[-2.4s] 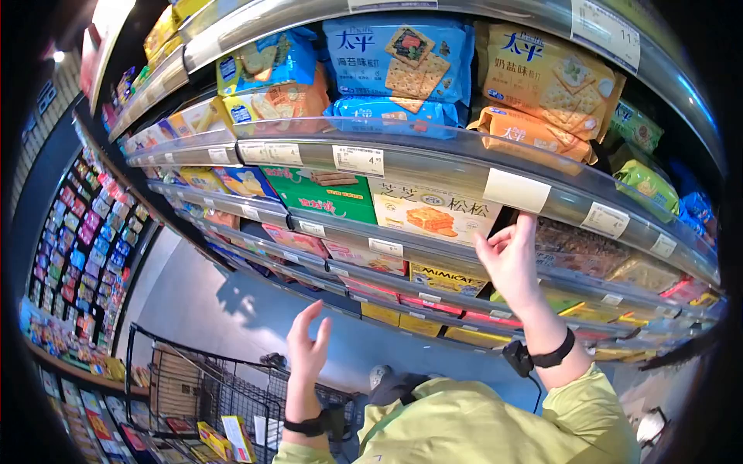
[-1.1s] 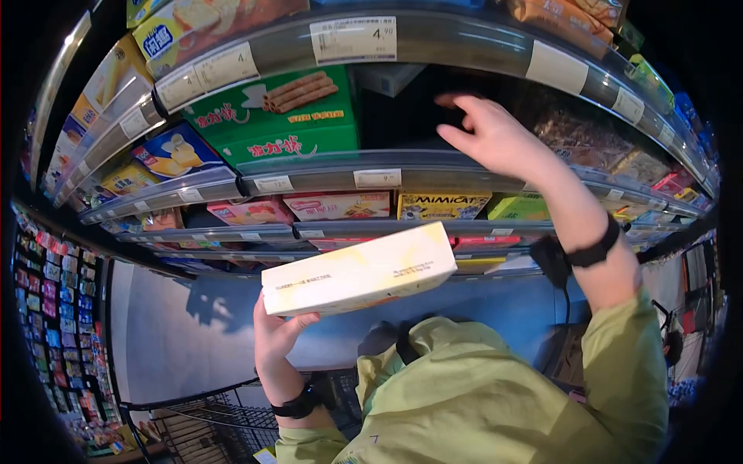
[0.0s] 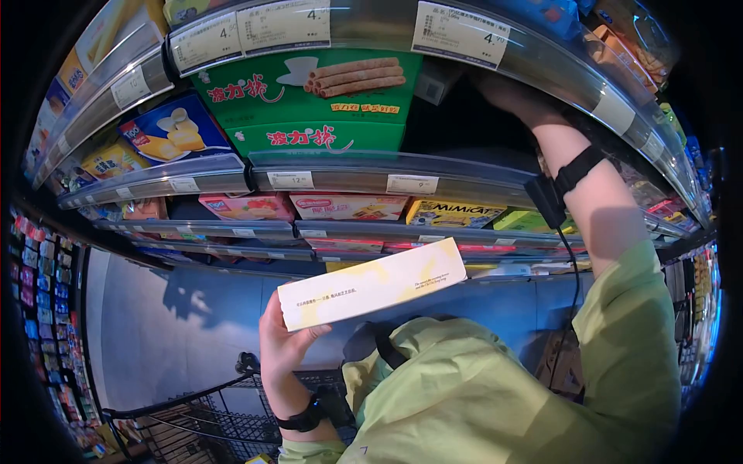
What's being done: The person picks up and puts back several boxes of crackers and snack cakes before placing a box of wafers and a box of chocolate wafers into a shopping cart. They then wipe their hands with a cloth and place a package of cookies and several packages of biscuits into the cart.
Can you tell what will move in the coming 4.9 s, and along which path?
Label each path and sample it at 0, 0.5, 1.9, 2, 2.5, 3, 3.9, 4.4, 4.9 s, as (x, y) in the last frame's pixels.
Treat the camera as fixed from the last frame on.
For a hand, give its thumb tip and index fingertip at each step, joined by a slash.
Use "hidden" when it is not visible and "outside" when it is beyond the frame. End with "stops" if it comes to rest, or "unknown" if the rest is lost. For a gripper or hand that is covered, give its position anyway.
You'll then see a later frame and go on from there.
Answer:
cream cheese-cracker box: (371, 285) (401, 283) (433, 293) (428, 293) (426, 295) (424, 294) (441, 286) (453, 272) (451, 275)
cream cheese-cracker box: (439, 84) (450, 94) (483, 98) (490, 98) (501, 101) (504, 104) (513, 114) (550, 124) (536, 147)
left hand: (334, 325)/(305, 286) (354, 329)/(323, 285) (386, 334)/(359, 290) (381, 334)/(353, 292) (378, 334)/(351, 295) (376, 336)/(347, 296) (387, 325)/(362, 283) (395, 315)/(371, 272) (392, 318)/(366, 276)
right hand: (462, 62)/(464, 42) (463, 94)/(464, 75) (474, 66)/(483, 41) (481, 63)/(492, 36) (490, 67)/(506, 40) (499, 64)/(508, 41) (514, 73)/(522, 57) (562, 166)/(569, 126) (558, 214)/(569, 179)

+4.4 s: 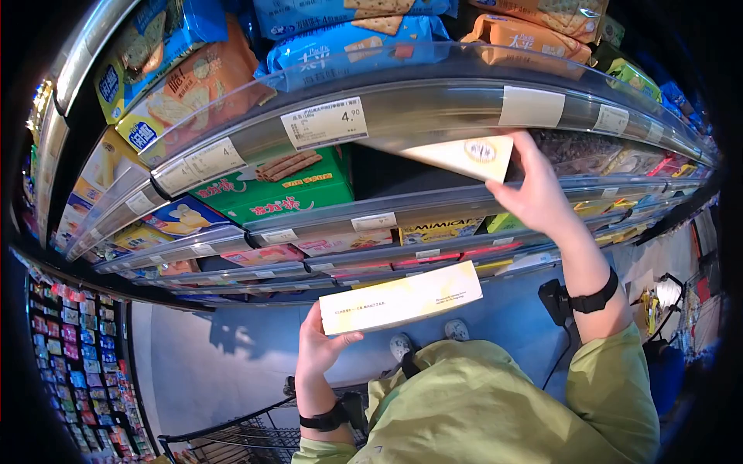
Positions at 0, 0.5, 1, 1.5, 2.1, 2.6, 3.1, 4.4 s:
cream cheese-cracker box: (401, 298) (396, 302) (365, 323) (404, 351) (389, 363) (417, 390) (428, 375) (420, 383)
cream cheese-cracker box: (447, 155) (440, 183) (444, 186) (444, 240) (460, 296) (454, 343) (475, 329) (470, 331)
left hand: (364, 335)/(344, 303) (364, 337)/(342, 306) (335, 357)/(311, 324) (349, 381)/(336, 338) (350, 386)/(344, 369) (384, 379)/(379, 358) (403, 365)/(406, 351) (389, 384)/(388, 372)
right hand: (493, 180)/(493, 136) (511, 222)/(502, 191) (514, 214)/(525, 162) (527, 249)/(512, 191) (536, 301)/(542, 294) (541, 341)/(533, 353) (528, 339)/(512, 343) (555, 325)/(530, 267)

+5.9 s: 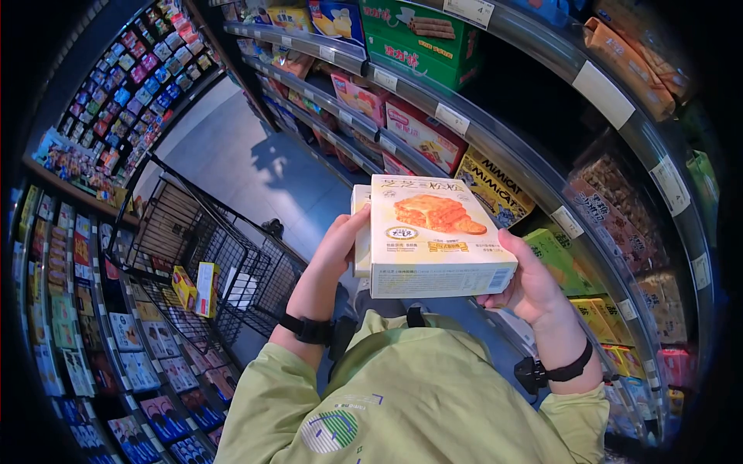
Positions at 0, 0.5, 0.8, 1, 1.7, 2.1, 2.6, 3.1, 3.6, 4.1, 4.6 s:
cream cheese-cracker box: (363, 238) (361, 233) (381, 232) (383, 197) (383, 183) (354, 206) (377, 250) (373, 247) (336, 182) (360, 152) (356, 149)
cream cheese-cracker box: (437, 234) (438, 216) (475, 206) (453, 224) (470, 257) (452, 204) (428, 191) (409, 186) (414, 164) (505, 103) (527, 103)
left hand: (368, 207)/(375, 220) (362, 206)/(357, 207) (367, 220)/(345, 199) (373, 222)/(341, 193) (372, 237)/(331, 199) (361, 220)/(325, 191) (338, 198)/(337, 197) (337, 182)/(353, 183) (335, 157)/(342, 147) (324, 137)/(328, 123) (322, 134)/(326, 122)
right hand: (508, 225)/(473, 247) (489, 278)/(484, 234) (499, 275)/(519, 222) (494, 275)/(508, 231) (487, 282)/(509, 232) (488, 277)/(506, 218) (482, 250)/(474, 225) (460, 223)/(497, 179) (473, 168)/(467, 154) (463, 103)/(445, 63) (486, 89)/(482, 35)

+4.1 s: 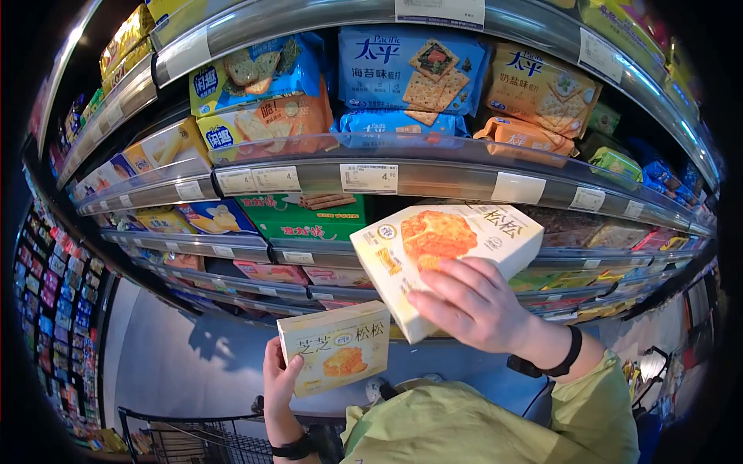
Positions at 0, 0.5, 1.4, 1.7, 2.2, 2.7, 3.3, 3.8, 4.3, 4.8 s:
cream cheese-cracker box: (337, 348) (333, 348) (362, 329) (379, 327) (442, 300) (451, 242) (444, 222) stops
cream cheese-cracker box: (446, 258) (449, 228) (425, 211) (433, 212) (433, 212) (433, 212) hidden hidden hidden hidden
left hand: (301, 356)/(289, 339) (297, 356)/(288, 339) (309, 334)/(307, 313) (318, 319)/(322, 303) (386, 330)/(368, 287) (395, 259)/(384, 233) (396, 234)/(389, 217) (400, 221)/(393, 207) stops
right hand: (440, 310)/(416, 297) (421, 250)/(399, 210) (427, 196)/(436, 178) (450, 288)/(450, 245) (491, 315)/(500, 275) (501, 254)/(516, 219) (489, 238)/(505, 204) (485, 224)/(495, 200) (483, 227)/(489, 201) (485, 228)/(496, 204)

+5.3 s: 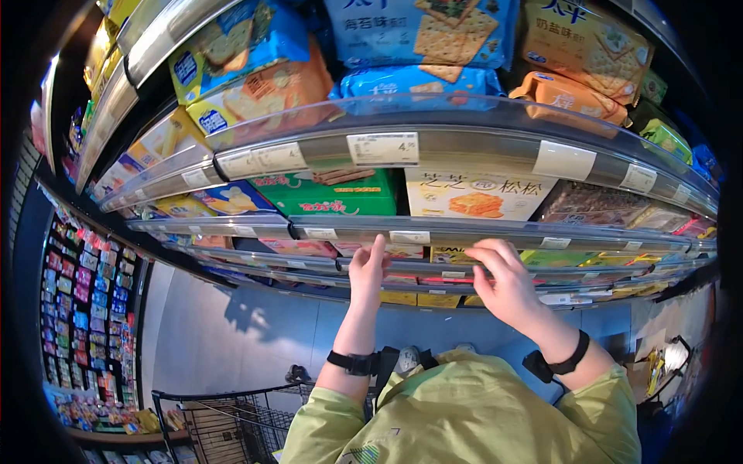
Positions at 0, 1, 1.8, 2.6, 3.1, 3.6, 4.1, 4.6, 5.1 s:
small white price tag: (410, 237) (410, 237) (410, 237) (408, 236) (410, 235) (437, 237) stops
right hand: (480, 269)/(475, 254) (410, 271)/(419, 270) (415, 279)/(421, 279) (419, 241)/(424, 240) (425, 243)/(426, 235) (448, 246)/(450, 239) (452, 249)/(453, 241) (458, 252)/(459, 247) (451, 267)/(455, 241)

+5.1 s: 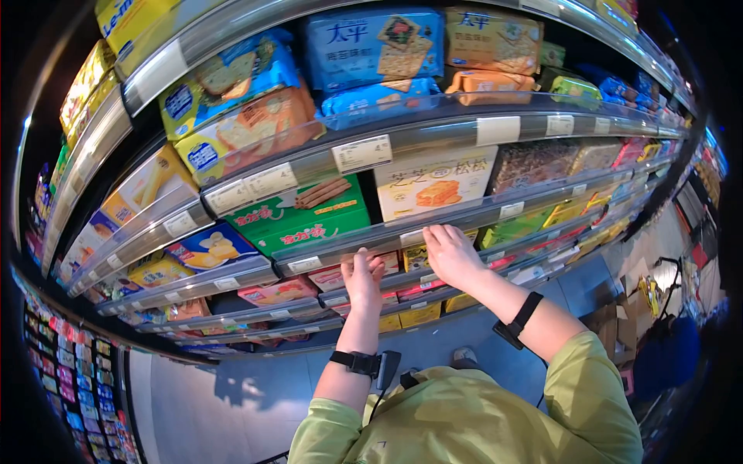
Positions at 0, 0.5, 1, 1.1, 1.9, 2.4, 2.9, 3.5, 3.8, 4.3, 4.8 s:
black wire shopping cart: outside outside outside outside outside outside outside outside (443, 459) (455, 441) outside
left hand: (363, 249)/(357, 253) (362, 265)/(365, 272) (388, 308)/(386, 310) (394, 305)/(393, 307) (472, 291)/(476, 292) (442, 449)/(432, 452) outside (457, 458)/(437, 456) (497, 424)/(480, 427) (503, 399)/(498, 406) (474, 421)/(455, 425)
right hand: (433, 253)/(429, 230) (490, 309)/(491, 308) (523, 335)/(522, 330) (527, 331)/(525, 326) (580, 278)/(575, 275) (564, 283)/(558, 279) (594, 305)/(589, 300) (596, 302)/(589, 296) (587, 285)/(579, 281) (576, 281)/(566, 279) (550, 312)/(541, 309)

